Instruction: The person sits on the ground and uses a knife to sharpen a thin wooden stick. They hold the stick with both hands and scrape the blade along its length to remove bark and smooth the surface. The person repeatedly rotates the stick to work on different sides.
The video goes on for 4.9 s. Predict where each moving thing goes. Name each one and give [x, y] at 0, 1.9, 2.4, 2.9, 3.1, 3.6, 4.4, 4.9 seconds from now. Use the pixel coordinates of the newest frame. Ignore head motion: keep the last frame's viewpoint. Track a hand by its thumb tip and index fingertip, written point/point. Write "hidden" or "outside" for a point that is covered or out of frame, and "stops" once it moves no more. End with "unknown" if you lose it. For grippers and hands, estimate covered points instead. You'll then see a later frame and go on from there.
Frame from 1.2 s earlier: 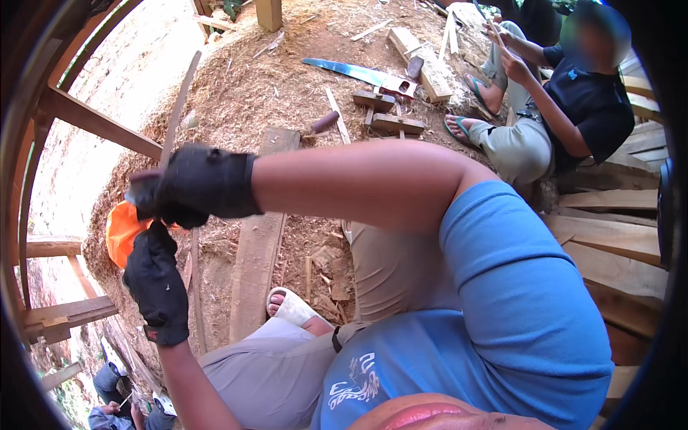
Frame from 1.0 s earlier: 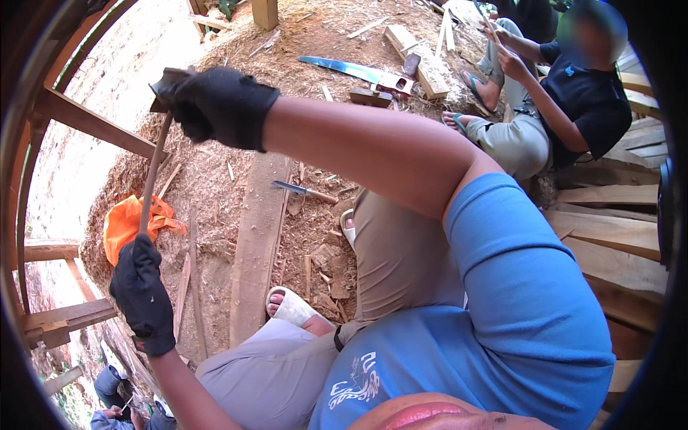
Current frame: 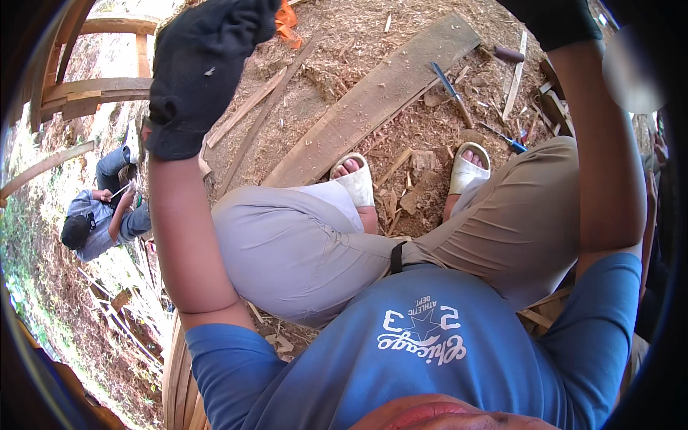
thin wooden stick: hidden hidden hidden hidden outside outside outside [515, 3]
left hand: [259, 14]/[267, 7] outside/[303, 4] [281, 0]/[302, 2] outside/[351, 9] outside [326, 34]/[340, 31] [162, 306]/[159, 277] [207, 265]/[193, 228]

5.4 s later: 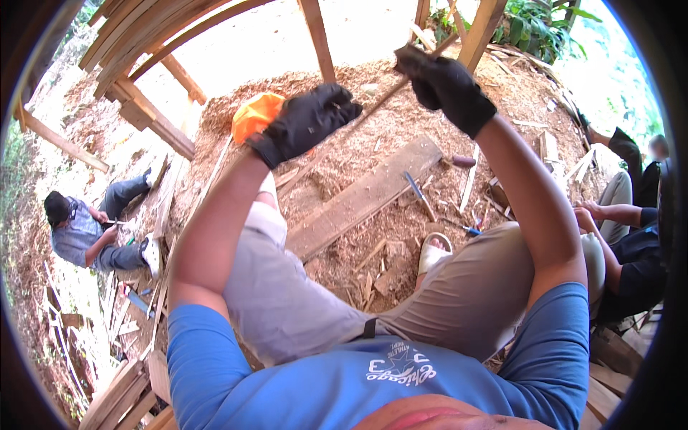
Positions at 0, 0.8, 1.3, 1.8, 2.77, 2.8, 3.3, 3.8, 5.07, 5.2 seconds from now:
thin wooden stick: [389, 94] [395, 117] [366, 116] [378, 98] [398, 69] [402, 66] [383, 81] [380, 92] [396, 71] [408, 64]
dark folded piece of sandpaper: [409, 59] [403, 90] [364, 103] [367, 92] [370, 73] [373, 71] [394, 68] [391, 77] [408, 56] [382, 63]
left hand: [345, 117]/[348, 106] [368, 151]/[368, 166] [348, 132]/[348, 132] [369, 88]/[352, 96] [364, 93]/[355, 92] [364, 93]/[353, 94] [365, 99]/[353, 98] [368, 104]/[350, 107] [371, 98]/[358, 99] [376, 97]/[369, 99]
right hand: [406, 66]/[396, 67] [405, 98]/[404, 105] [388, 115]/[371, 103] [400, 89]/[396, 84] [370, 93]/[363, 92] [378, 88]/[371, 87] [397, 86]/[389, 76] [388, 77]/[376, 81] [409, 68]/[398, 58] [394, 86]/[380, 67]

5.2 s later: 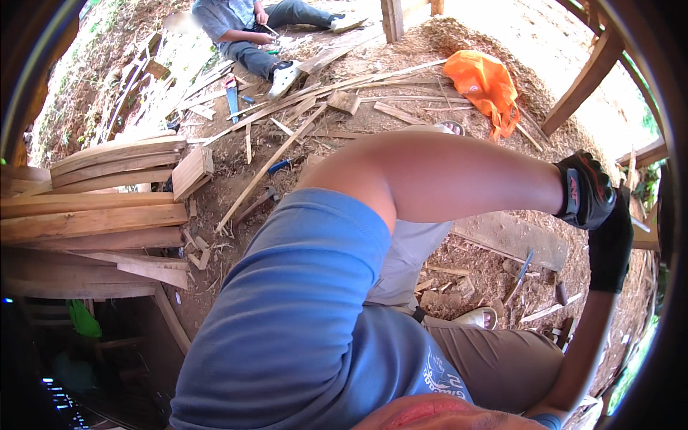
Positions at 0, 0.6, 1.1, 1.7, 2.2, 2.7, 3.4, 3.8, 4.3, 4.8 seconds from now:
thin wooden stick: [635, 221] [624, 216] [628, 218] [619, 240] [614, 221] [577, 209] [584, 183] [584, 188] [566, 205] [582, 195]
dark folded piece of sandpaper: [623, 188] [642, 217] [617, 194] [616, 227] [609, 210] [569, 226] [593, 212] [593, 214] [571, 233] [587, 208]
left hand: [604, 211]/[597, 201] [604, 209]/[599, 201] [597, 206]/[584, 187] [304, 60]/[298, 58] [490, 48]/[473, 53] [594, 171]/[614, 143] [560, 134]/[557, 125] [559, 148]/[559, 149] [551, 174]/[544, 170] [572, 175]/[563, 163]
right hand: [612, 213]/[619, 188] [640, 224]/[638, 207] [614, 213]/[613, 201] [617, 221]/[609, 217] [596, 219]/[597, 208] [572, 233]/[567, 229] [594, 219]/[591, 212] [596, 220]/[591, 213] [572, 233]/[575, 230] [586, 212]/[584, 205]

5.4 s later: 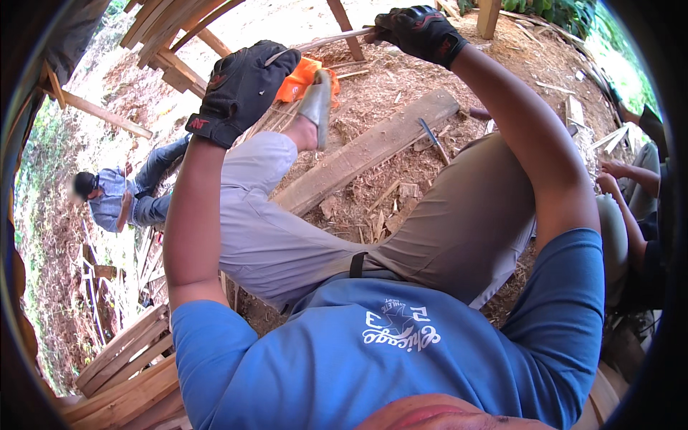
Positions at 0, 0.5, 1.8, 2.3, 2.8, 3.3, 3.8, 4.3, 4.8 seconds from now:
thin wooden stick: [339, 38] [388, 18] hidden hidden hidden hidden hidden hidden [598, 244]
dark folded piece of sandpaper: [374, 33] [404, 34] hidden hidden hidden hidden hidden hidden hidden
left hand: [295, 60]/[282, 57] [201, 134]/[207, 131] [354, 190]/[354, 192] [403, 213]/[405, 215] [347, 191]/[349, 192] [417, 243]/[423, 240] [443, 185]/[454, 196] [339, 172]/[335, 165] [301, 181]/[293, 182]
right hand: [378, 35]/[383, 28] [411, 36]/[412, 31] [487, 279]/[492, 288] [462, 291]/[462, 283] [447, 290]/[444, 283] [447, 290]/[443, 284] [458, 286]/[452, 280] [487, 365]/[485, 351] [572, 241]/[581, 227]

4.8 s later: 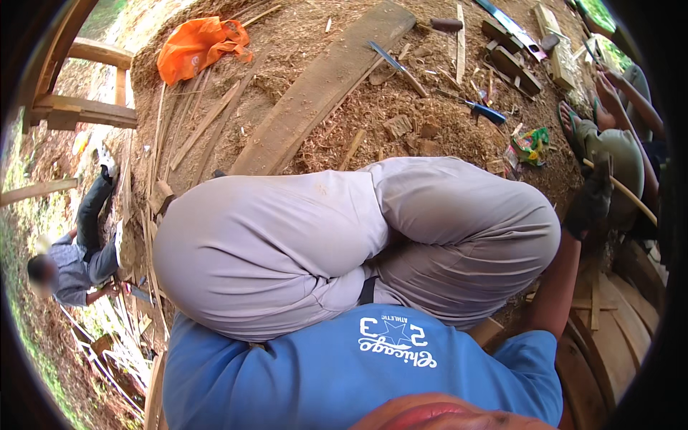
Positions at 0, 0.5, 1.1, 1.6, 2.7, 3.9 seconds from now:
thin wooden stick: [621, 188] [607, 196] outside [298, 66] [295, 58] [290, 58]
dark folded piece of sandpaper: hidden hidden outside [323, 94] [318, 69] [301, 62]
left hand: [233, 164]/[224, 169] [165, 99]/[167, 115] [263, 59]/[275, 64] [267, 46]/[272, 48] [258, 40]/[264, 44] [279, 44]/[278, 45]
right hand: [593, 181]/[601, 166] [578, 176]/[574, 166] outside [326, 95]/[323, 101] [322, 68]/[321, 73] [299, 73]/[299, 65]

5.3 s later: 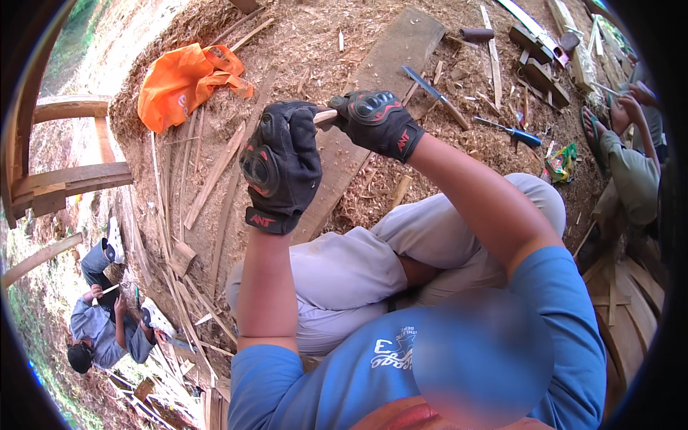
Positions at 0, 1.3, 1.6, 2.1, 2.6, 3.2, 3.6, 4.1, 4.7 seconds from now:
thin wooden stick: [326, 116] [303, 117] [305, 120] [315, 122] [310, 129] [323, 125] [317, 127] [309, 130] [315, 130]
dark folded piece of sandpaper: [331, 116] [302, 121] [305, 124] [319, 130] [315, 131] [328, 135] [322, 136] [316, 137] [318, 142]
left hand: [304, 113]/[308, 111] [277, 109]/[282, 109] [275, 110]/[281, 108] [281, 110]/[283, 108] [300, 117]/[297, 117] [315, 85]/[304, 85] [332, 101]/[329, 85] [289, 114]/[291, 103] [290, 111]/[291, 111]
right hand: [331, 119]/[336, 117] [316, 125]/[310, 120] [317, 125]/[310, 124] [322, 132]/[320, 129] [309, 137]/[316, 130] [329, 132]/[326, 125] [342, 136]/[330, 130] [313, 133]/[310, 134] [316, 142]/[320, 140]

